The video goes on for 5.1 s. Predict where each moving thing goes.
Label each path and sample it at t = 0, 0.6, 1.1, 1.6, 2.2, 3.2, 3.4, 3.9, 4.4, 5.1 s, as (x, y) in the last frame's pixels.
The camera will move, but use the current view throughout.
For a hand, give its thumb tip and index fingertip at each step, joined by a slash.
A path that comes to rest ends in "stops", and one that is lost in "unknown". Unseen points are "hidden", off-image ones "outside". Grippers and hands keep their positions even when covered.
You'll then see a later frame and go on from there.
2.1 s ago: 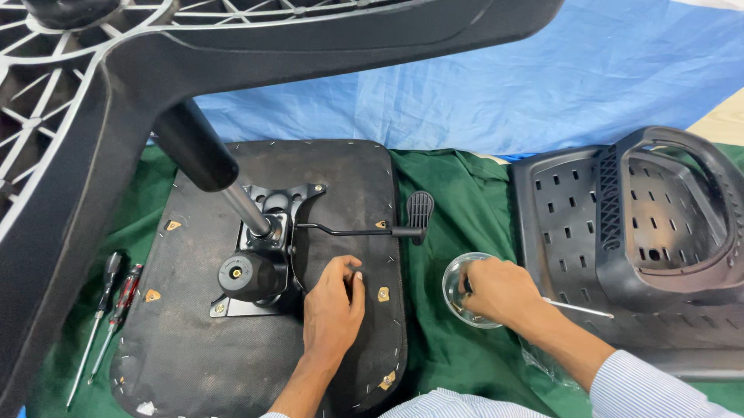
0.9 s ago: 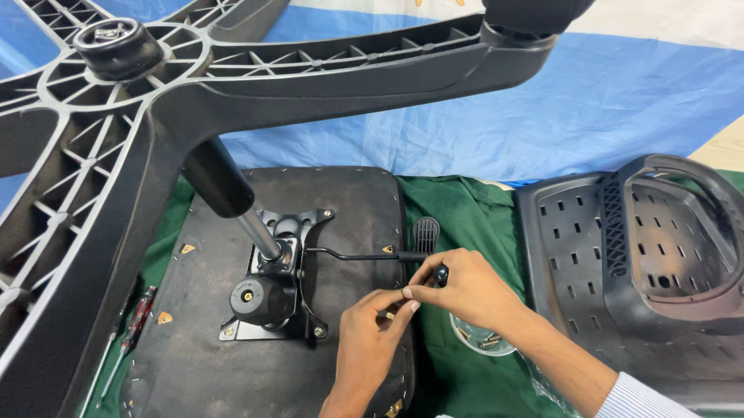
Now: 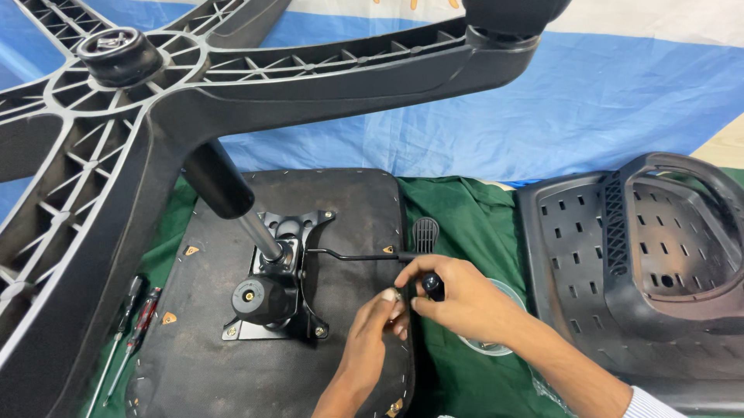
black-handled screwdriver: (434, 287) (470, 256) (476, 229) (459, 209) (456, 211) (420, 206) (412, 203) (404, 196) (397, 192) (385, 199)
small brass screw: (396, 295) (381, 286) (372, 229) (387, 239) (390, 245) (393, 242) (396, 243) hidden hidden hidden
left hand: (389, 293)/(398, 320) (382, 291)/(390, 280) (374, 237)/(369, 226) (388, 246)/(384, 235) (387, 253)/(388, 242) (392, 254)/(386, 243) stops
right hand: (417, 304)/(406, 288) (460, 229)/(469, 233) (483, 231)/(498, 205) (458, 214)/(475, 188) (456, 215)/(470, 189) (408, 214)/(416, 192) (404, 217)/(408, 193) (384, 204)/(392, 180) (387, 195)/(386, 183) (388, 167)/(364, 176)

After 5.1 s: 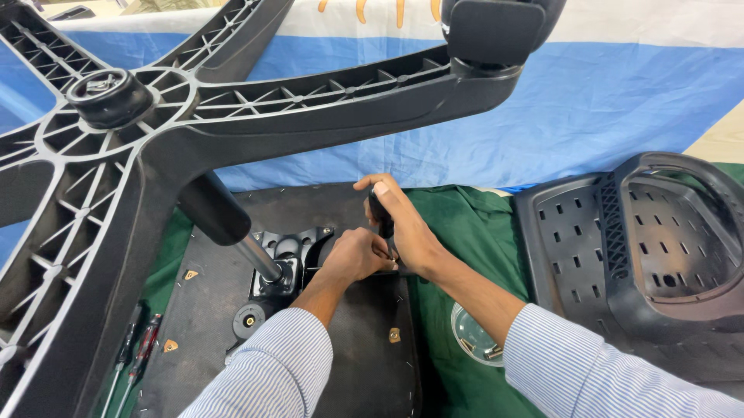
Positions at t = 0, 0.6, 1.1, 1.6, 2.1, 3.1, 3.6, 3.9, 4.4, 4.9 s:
black-handled screwdriver: (381, 217) (383, 212) (390, 223) (394, 222) (399, 231) (391, 227) (416, 225) (418, 217) (375, 237) (399, 229)
right hand: (383, 186)/(359, 195) (365, 207)/(381, 206) (392, 191)/(368, 202) (389, 191)/(383, 200) (381, 208)/(400, 207) (377, 202)/(381, 204) (413, 190)/(418, 197) (431, 182)/(416, 198) (365, 213)/(358, 219) (387, 194)/(399, 199)

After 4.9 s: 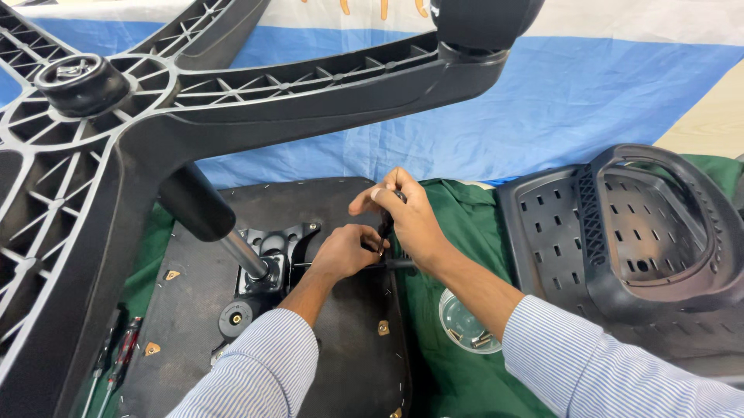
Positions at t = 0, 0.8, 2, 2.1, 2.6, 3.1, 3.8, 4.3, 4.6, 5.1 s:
black-handled screwdriver: (387, 221) (384, 212) (371, 213) (378, 222) (385, 207) (391, 196) (397, 215) (375, 214) (372, 196) (365, 215)
left hand: (377, 258)/(380, 248) (386, 260)/(375, 252) (381, 259)/(371, 245) (380, 259)/(374, 244) (378, 258)/(382, 250) (376, 168)/(386, 166) (398, 191)/(408, 187) (357, 181)/(380, 194) (387, 184)/(381, 180) (365, 189)/(368, 185)
right hand: (375, 185)/(387, 191) (386, 182)/(374, 193) (362, 212)/(371, 206) (364, 207)/(375, 202) (370, 219)/(367, 205) (382, 219)/(391, 214) (387, 241)/(395, 235) (379, 257)/(392, 238) (377, 247)/(392, 239) (372, 242)/(374, 222)

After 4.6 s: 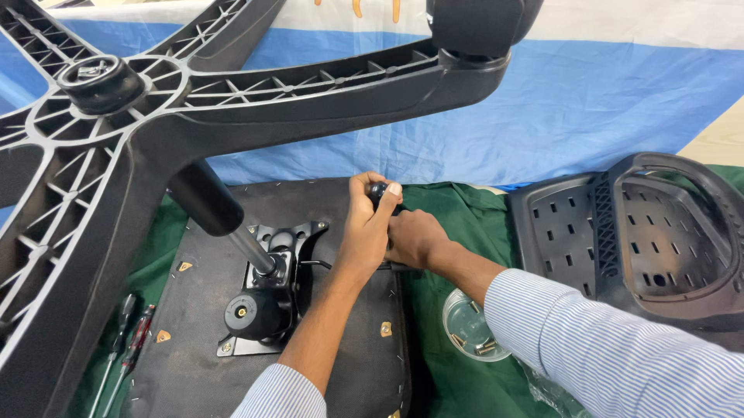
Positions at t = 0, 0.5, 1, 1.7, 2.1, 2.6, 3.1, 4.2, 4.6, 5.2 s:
black-handled screwdriver: (379, 197) (370, 216) (384, 208) (395, 207) (396, 200) (383, 202) (381, 201) (381, 201) (385, 203) (415, 218)
left hand: (392, 186)/(387, 183) (370, 191)/(374, 187) (374, 196)/(384, 180) (406, 194)/(409, 180) (404, 189)/(414, 184) (395, 192)/(395, 189) (392, 195)/(389, 175) (393, 192)/(398, 198) (398, 193)/(403, 202) (430, 208)/(431, 212)
right hand: (383, 248)/(398, 241) (377, 243)/(380, 224) (383, 232)/(382, 216) (385, 224)/(392, 206) (389, 231)/(389, 217) (387, 235)/(387, 221) (384, 239)/(393, 220) (378, 239)/(389, 219) (404, 239)/(404, 236) (405, 234)/(405, 232)

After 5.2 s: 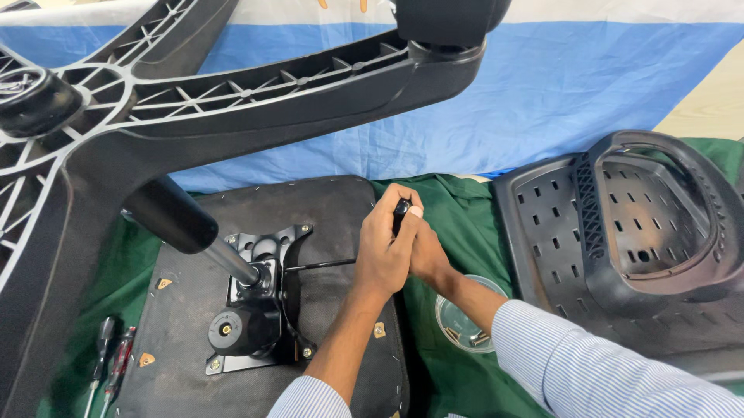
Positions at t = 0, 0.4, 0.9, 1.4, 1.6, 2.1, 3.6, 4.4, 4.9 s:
black-handled screwdriver: (400, 216) (407, 218) (372, 201) (372, 202) (381, 199) (386, 197) (365, 200) (361, 198) (369, 201)
left hand: (415, 207)/(416, 210) (423, 210)/(423, 215) (384, 192)/(390, 196) (368, 186)/(376, 174) (372, 184)/(388, 180) (386, 172)/(390, 192) (352, 176)/(364, 170) (371, 180)/(374, 180) (356, 178)/(360, 164)
right hand: (391, 232)/(392, 229) (388, 239)/(391, 229) (374, 245)/(372, 200) (365, 222)/(373, 216) (369, 225)/(374, 199) (369, 229)/(372, 220) (363, 226)/(372, 215) (362, 237)/(374, 215) (362, 228)/(373, 214)

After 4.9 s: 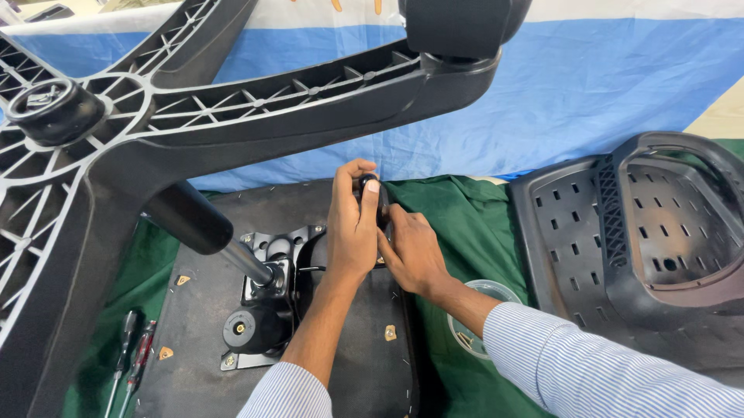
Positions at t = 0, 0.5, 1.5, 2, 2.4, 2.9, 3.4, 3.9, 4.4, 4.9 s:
left hand: (369, 182)/(372, 168) (380, 183)/(392, 188) (366, 186)/(387, 185) (373, 179)/(375, 180) (367, 181)/(372, 183) (368, 180)/(388, 183) (392, 192)/(384, 187) (383, 195)/(377, 180) (393, 196)/(388, 191) (383, 187)/(381, 166)

